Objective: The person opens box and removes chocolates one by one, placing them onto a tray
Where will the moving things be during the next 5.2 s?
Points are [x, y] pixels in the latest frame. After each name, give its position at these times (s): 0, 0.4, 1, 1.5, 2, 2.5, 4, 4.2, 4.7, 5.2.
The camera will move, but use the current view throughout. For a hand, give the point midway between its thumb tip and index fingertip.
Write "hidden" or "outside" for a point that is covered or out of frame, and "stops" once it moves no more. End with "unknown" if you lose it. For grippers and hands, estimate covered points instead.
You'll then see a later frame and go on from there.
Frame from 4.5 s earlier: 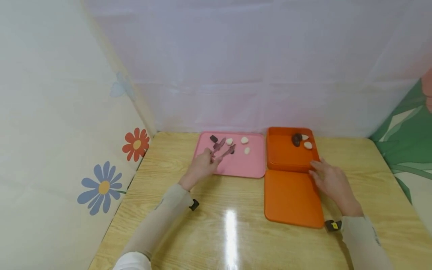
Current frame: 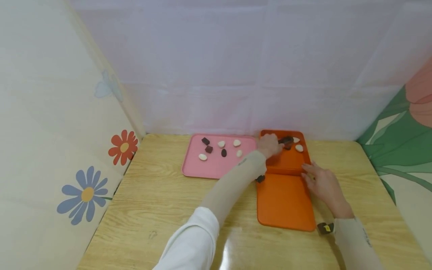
metal tongs: [284, 141] [281, 142] [275, 142] [275, 142] [274, 142] [269, 142] [246, 150] [241, 154] [235, 158] [232, 161]
rounded dark chocolate: [285, 141] [281, 141] [279, 145] [280, 145] [281, 143] [278, 142] [257, 149] [253, 152] [247, 158] [243, 161]
left hand: [273, 145] [271, 146] [265, 145] [265, 146] [262, 147] [258, 138] [233, 156] [230, 160] [223, 164] [219, 167]

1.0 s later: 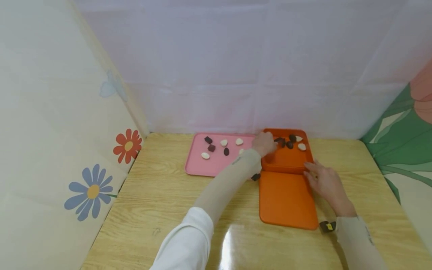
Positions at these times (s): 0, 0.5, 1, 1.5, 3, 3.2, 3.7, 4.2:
metal tongs: [277, 141] [277, 140] [276, 140] [272, 141] [248, 149] [243, 152] [237, 157] [234, 160]
rounded dark chocolate: [281, 143] [282, 143] [283, 142] [280, 140] [259, 148] [255, 151] [249, 156] [245, 159]
left hand: [268, 144] [267, 145] [264, 145] [261, 136] [235, 155] [232, 158] [226, 163] [221, 166]

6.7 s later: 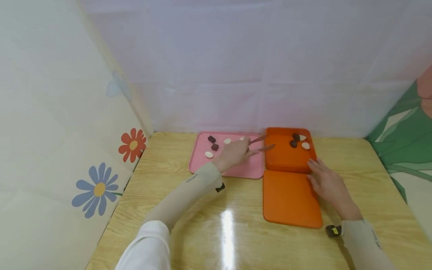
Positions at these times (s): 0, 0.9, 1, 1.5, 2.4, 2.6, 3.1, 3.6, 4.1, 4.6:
metal tongs: [259, 145] [277, 138] [279, 137] [283, 140] stops
left hand: [248, 148] [266, 143] [267, 145] [273, 143] [276, 147] [276, 147] [276, 146] [276, 146] [276, 145] [273, 144]

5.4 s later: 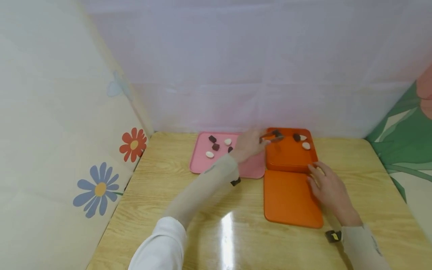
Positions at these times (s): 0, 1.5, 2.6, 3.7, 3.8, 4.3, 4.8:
metal tongs: [270, 138] [225, 155] [220, 158] [250, 144] [253, 143] [270, 139] [284, 140]
dark chocolate piece: [276, 133] [232, 151] [228, 157] stops
left hand: [262, 139] [214, 160] [209, 165] [242, 147] [245, 146] [260, 143] [270, 143]

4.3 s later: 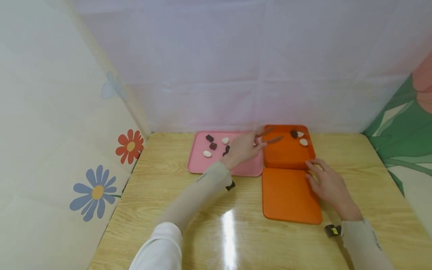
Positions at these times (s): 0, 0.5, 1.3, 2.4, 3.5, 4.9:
metal tongs: [267, 137] [281, 137] [291, 141] [295, 144] [295, 143] [284, 142]
oval white chocolate: [303, 142] [303, 142] [303, 142] [303, 142] [302, 140] [294, 139]
left hand: [257, 141] [267, 141] [279, 143] [283, 145] [282, 145] [274, 143]

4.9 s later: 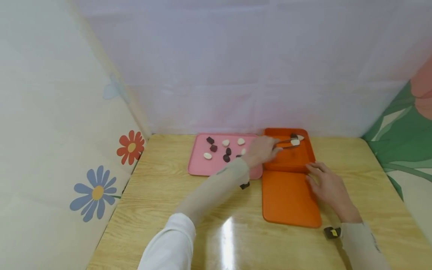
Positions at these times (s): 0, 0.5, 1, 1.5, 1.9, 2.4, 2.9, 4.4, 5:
metal tongs: [284, 145] [273, 144] [261, 145] [251, 147] [242, 151] [234, 158] [232, 167] [230, 166] [245, 156]
oval white chocolate: [295, 142] [284, 141] [272, 140] [261, 143] [254, 147] [246, 154] [243, 162] [241, 168] [241, 168]
left hand: [275, 146] [263, 146] [254, 144] [240, 151] [234, 152] [224, 162] [221, 172] [221, 172] [235, 162]

